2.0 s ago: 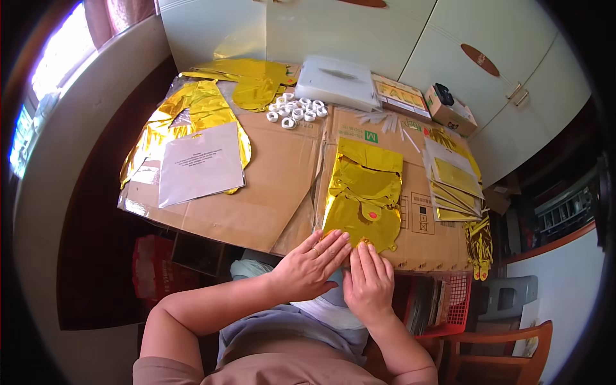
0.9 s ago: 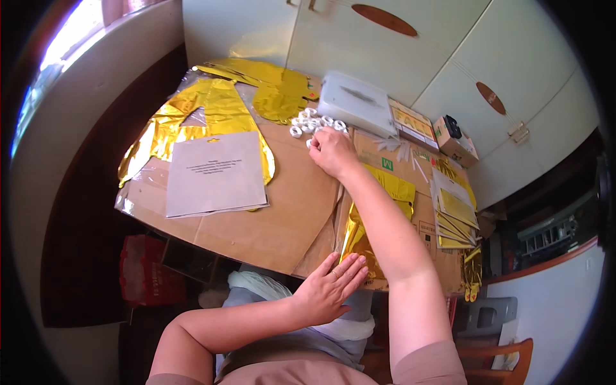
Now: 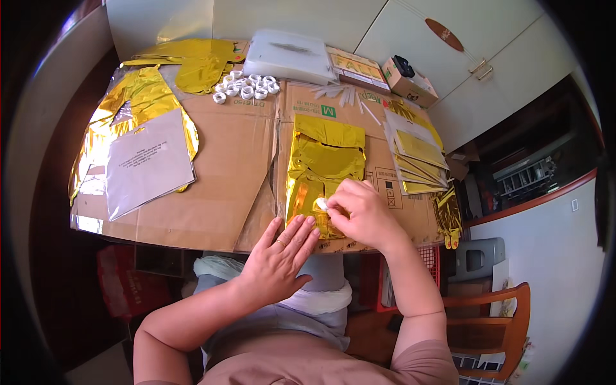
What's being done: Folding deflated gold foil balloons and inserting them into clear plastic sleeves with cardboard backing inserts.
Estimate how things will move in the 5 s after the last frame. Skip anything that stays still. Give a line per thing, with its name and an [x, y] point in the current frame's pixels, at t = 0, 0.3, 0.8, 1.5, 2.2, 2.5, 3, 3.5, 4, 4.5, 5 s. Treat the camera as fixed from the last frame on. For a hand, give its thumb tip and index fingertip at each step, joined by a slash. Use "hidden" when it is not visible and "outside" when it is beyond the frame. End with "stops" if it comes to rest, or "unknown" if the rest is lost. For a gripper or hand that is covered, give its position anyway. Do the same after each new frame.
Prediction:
folded gold foil balloon: [325, 176] [326, 176] [328, 175] [329, 174] [327, 201] [328, 207] [324, 208] [325, 207] [329, 210] [326, 207] [323, 207]
left hand: [309, 279]/[316, 230] [310, 280]/[316, 230] [309, 280]/[316, 230] [308, 281]/[315, 231] [308, 281]/[315, 231] [309, 280]/[310, 238] [310, 279]/[307, 242] [303, 276]/[304, 237] [317, 223]/[315, 175] [318, 224]/[308, 176] [317, 228]/[307, 177]
right hand: [332, 209]/[333, 206] [336, 204]/[340, 203] [351, 118]/[349, 110] [345, 135]/[344, 130] [371, 184]/[371, 175] [350, 231]/[346, 216] [344, 241]/[339, 224] [343, 242]/[339, 224] [337, 250]/[340, 229] [328, 215]/[341, 184] [331, 210]/[350, 176]

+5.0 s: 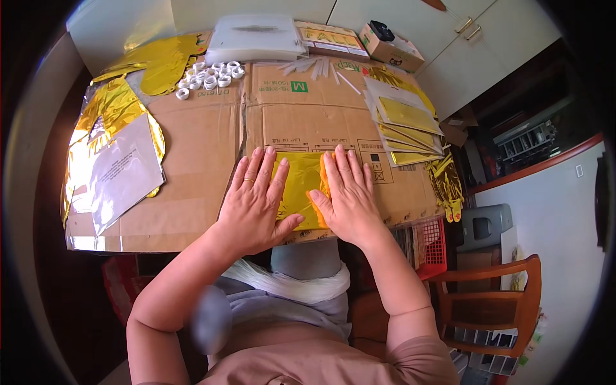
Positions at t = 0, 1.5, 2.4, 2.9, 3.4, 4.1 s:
folded gold foil balloon: [302, 190] [315, 189] [299, 192] [299, 187] [307, 198] [297, 241]
left hand: [298, 214]/[281, 160] [297, 217]/[279, 162] [302, 219]/[283, 163] [290, 209]/[282, 161] [270, 262]/[260, 243] [277, 258]/[286, 251]
right hand: [313, 192]/[331, 153] [360, 168]/[363, 153] [330, 173]/[335, 151] [329, 166]/[333, 145] [326, 175]/[321, 156] [342, 215]/[343, 199]

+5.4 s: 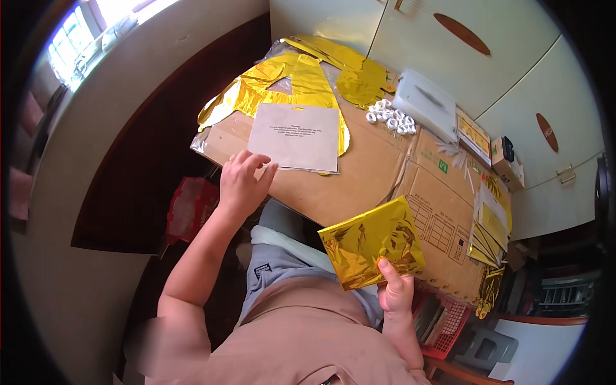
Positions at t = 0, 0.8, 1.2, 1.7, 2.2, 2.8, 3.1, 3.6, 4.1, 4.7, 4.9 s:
folded gold foil balloon: [372, 243] [367, 254] [362, 253] [392, 274] [385, 295] [388, 286] [394, 294] [381, 300] [371, 304] [383, 298] [393, 302]
clear plastic sleeve with backing card: [295, 138] [272, 156] [271, 160] [330, 201] [392, 228] [390, 220] [398, 222] [401, 224] [405, 227] [406, 223] [405, 222]
left hand: [273, 163]/[263, 159] [238, 184]/[242, 191] [248, 194]/[250, 195] [318, 236]/[320, 229] [372, 257]/[365, 265] [353, 235]/[366, 223] [364, 249]/[370, 241] [369, 249]/[389, 224] [377, 246]/[385, 240] stops
right hand: [381, 261]/[390, 239] [377, 272]/[383, 248] [375, 271]/[380, 246] [405, 296]/[412, 264] [395, 309]/[398, 288] [398, 299]/[400, 279] [405, 308]/[408, 285] [394, 312]/[393, 292] [383, 317]/[382, 297] [398, 310]/[393, 288] [407, 314]/[402, 291]

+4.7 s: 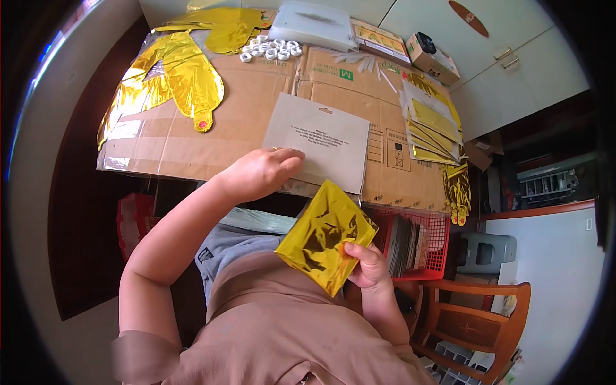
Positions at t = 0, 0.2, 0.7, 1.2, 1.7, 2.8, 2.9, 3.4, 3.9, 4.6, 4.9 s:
folded gold foil balloon: [326, 237] [339, 238] [319, 235] [333, 216] [351, 210] [329, 183] [330, 184] [319, 174] [313, 159] [309, 149] [306, 142]
clear plastic sleeve with backing card: [316, 144] [315, 144] [311, 138] [318, 145] [315, 147] [301, 140] stops
left hand: [290, 176]/[290, 171] [291, 182]/[295, 173] [290, 182]/[303, 159] [301, 191]/[316, 161] [306, 195]/[318, 166] [291, 192]/[310, 167] stops
right hand: [348, 246]/[335, 223] [361, 247]/[346, 222] [342, 242]/[332, 217] [349, 224]/[348, 202] [363, 219]/[367, 200] [335, 188]/[332, 179] [336, 188]/[334, 178] [330, 179]/[325, 170] [330, 170]/[321, 165] [323, 172]/[320, 165] [324, 167]/[319, 159]

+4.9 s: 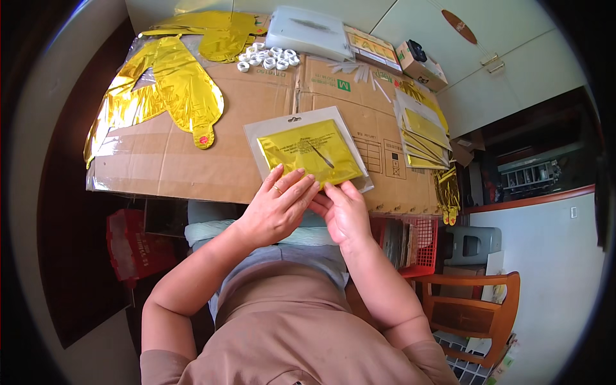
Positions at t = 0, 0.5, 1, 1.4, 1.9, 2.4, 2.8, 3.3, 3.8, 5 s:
folded gold foil balloon: [309, 156] [307, 155] [305, 153] [299, 153] [297, 156] [298, 150] [299, 153] stops
thin white straw: [382, 90] [382, 90] [382, 90] [382, 90] [382, 90] [382, 90] [382, 89] [356, 194] [342, 189] hidden
left hand: [298, 208]/[317, 185] [298, 209]/[315, 186] [294, 208]/[309, 190] [285, 206]/[299, 194] [285, 209]/[294, 196] [305, 198]/[313, 180] [309, 197]/[314, 180] [306, 193]/[309, 186] [305, 189]/[308, 182] [307, 195]/[306, 190]
right hand: [328, 181]/[322, 172] [332, 186]/[322, 185] [348, 188]/[352, 185] [347, 181]/[348, 163] [350, 184]/[344, 173] [369, 129]/[371, 123] [390, 97]/[390, 98] [368, 206]/[373, 201] [355, 201]/[359, 198] [362, 201]/[361, 184]

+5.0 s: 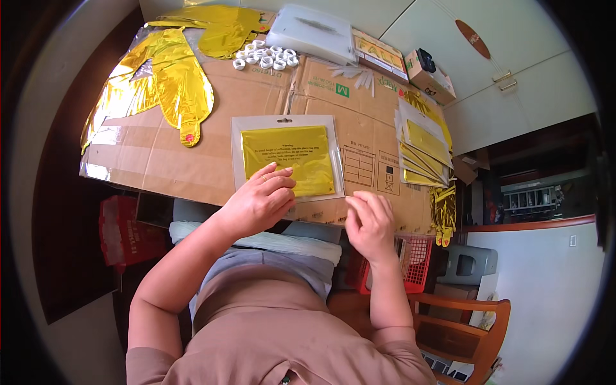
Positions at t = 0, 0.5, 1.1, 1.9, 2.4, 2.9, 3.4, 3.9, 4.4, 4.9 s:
folded gold foil balloon: [288, 162] [292, 168] [292, 170] [291, 168] [291, 167] [291, 168] [291, 169] [294, 177] [287, 193] [271, 186]
clear plastic sleeve with backing card: [287, 159] [291, 165] [291, 167] [291, 164] [290, 164] [291, 164] [291, 164] [294, 172] [286, 189] [272, 177]
left hand: [290, 202]/[289, 197] [255, 231]/[261, 203] [246, 211]/[242, 206] [243, 198]/[231, 205] [240, 196]/[231, 166] [273, 232]/[279, 194] [246, 229]/[246, 193] [245, 232]/[228, 218] [237, 228]/[244, 237] [211, 201]/[227, 195]
right hand: [349, 214]/[349, 196] [332, 227]/[339, 201] [340, 218]/[342, 210] [336, 204]/[345, 208] [343, 199]/[357, 180] [301, 226]/[303, 194] [312, 231]/[327, 196] [350, 229]/[352, 230] [336, 230]/[322, 236] [331, 223]/[325, 227]

